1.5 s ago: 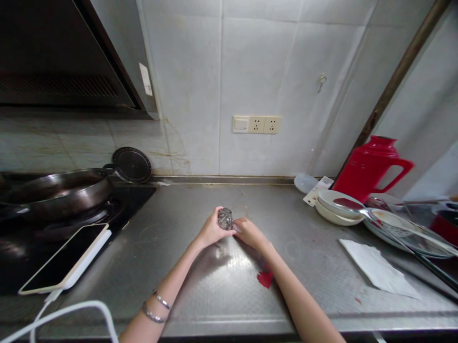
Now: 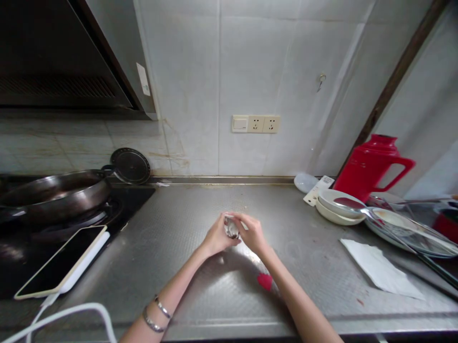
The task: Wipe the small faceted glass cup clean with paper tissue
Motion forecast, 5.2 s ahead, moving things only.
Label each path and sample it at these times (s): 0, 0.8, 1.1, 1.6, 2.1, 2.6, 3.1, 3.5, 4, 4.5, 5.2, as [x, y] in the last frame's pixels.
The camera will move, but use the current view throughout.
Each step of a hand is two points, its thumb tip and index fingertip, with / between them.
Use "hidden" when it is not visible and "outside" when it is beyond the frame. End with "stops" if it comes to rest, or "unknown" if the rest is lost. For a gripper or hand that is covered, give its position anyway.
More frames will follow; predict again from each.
small folded white tissue: [229, 216] [242, 209] [233, 211] [235, 216] [228, 215] [236, 212] [225, 219] [237, 211] [232, 216] [234, 211] [241, 207]
right hand: [236, 218]/[229, 215] [247, 210]/[243, 212] [238, 215]/[233, 215] [240, 216]/[236, 219] [232, 226]/[224, 221] [241, 214]/[236, 214] [230, 227]/[221, 225] [241, 212]/[237, 213] [235, 221]/[230, 222] [232, 216]/[231, 214] [239, 210]/[235, 211]

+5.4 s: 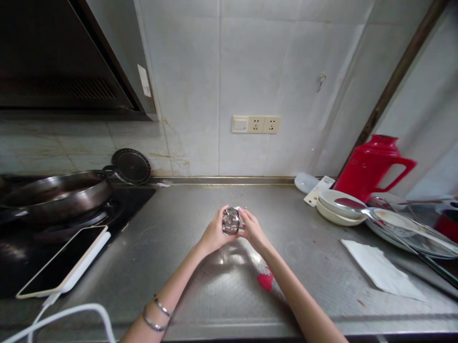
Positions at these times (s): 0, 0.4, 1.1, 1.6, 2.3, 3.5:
small folded white tissue: [238, 209] [239, 207] [233, 212] [227, 214] [231, 211] [226, 219]
left hand: [237, 237]/[229, 206] [240, 237]/[230, 212] [237, 231]/[225, 210] [239, 238]/[234, 214] [241, 237]/[232, 214] [233, 228]/[230, 220]
right hand: [239, 210]/[234, 213] [243, 208]/[241, 210] [239, 215]/[234, 219] [233, 220]/[225, 219] [237, 214]/[230, 212] [229, 230]/[220, 226]

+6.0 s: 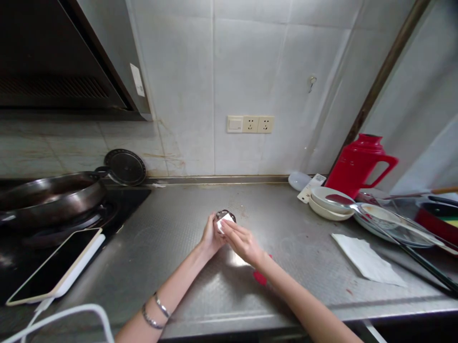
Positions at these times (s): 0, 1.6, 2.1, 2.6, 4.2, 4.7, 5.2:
right hand: [228, 238]/[219, 226] [233, 227]/[226, 217] [225, 240]/[216, 230] [234, 246]/[224, 238] [226, 244]/[214, 236] [236, 238]/[226, 227] [226, 235]/[219, 222]

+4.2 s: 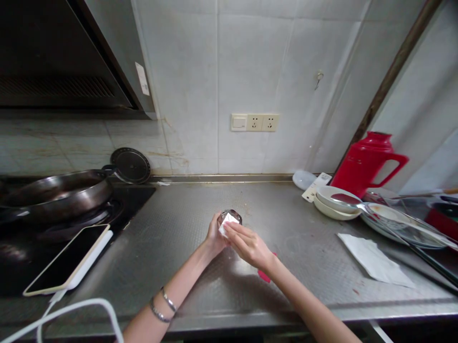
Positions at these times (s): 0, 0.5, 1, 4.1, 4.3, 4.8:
small folded white tissue: [228, 224] [238, 221] [233, 218] [250, 221] [253, 207] [240, 213]
left hand: [222, 212]/[230, 222] [225, 212]/[236, 220] [225, 214]/[230, 225] [226, 207]/[232, 209] [237, 221]/[228, 204] [246, 243]/[232, 203]
right hand: [232, 241]/[221, 233] [242, 235]/[232, 225] [232, 233]/[225, 220] [256, 221]/[252, 223] [259, 206]/[255, 210] [241, 209]/[240, 215]

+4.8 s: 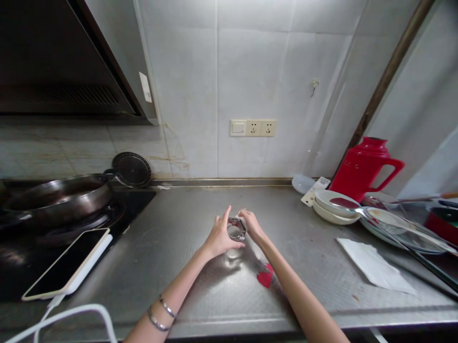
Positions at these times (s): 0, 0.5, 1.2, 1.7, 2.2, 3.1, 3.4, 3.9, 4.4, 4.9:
small faceted glass cup: [235, 229] [235, 229] [235, 225] [229, 222] [233, 224] [235, 224] [230, 220] [235, 222] [231, 220] [235, 221]
left hand: [244, 247]/[230, 207] [243, 244]/[226, 206] [241, 239]/[229, 210] [238, 230]/[226, 215] [242, 234]/[233, 218] [243, 234]/[235, 217] [240, 228]/[226, 214] [244, 235]/[233, 214] [241, 231]/[227, 211] [241, 229]/[232, 214]
right hand: [240, 213]/[239, 219] [235, 215]/[228, 217] [239, 212]/[232, 211] [238, 213]/[233, 208] [241, 210]/[231, 208] [243, 211]/[232, 206] stops

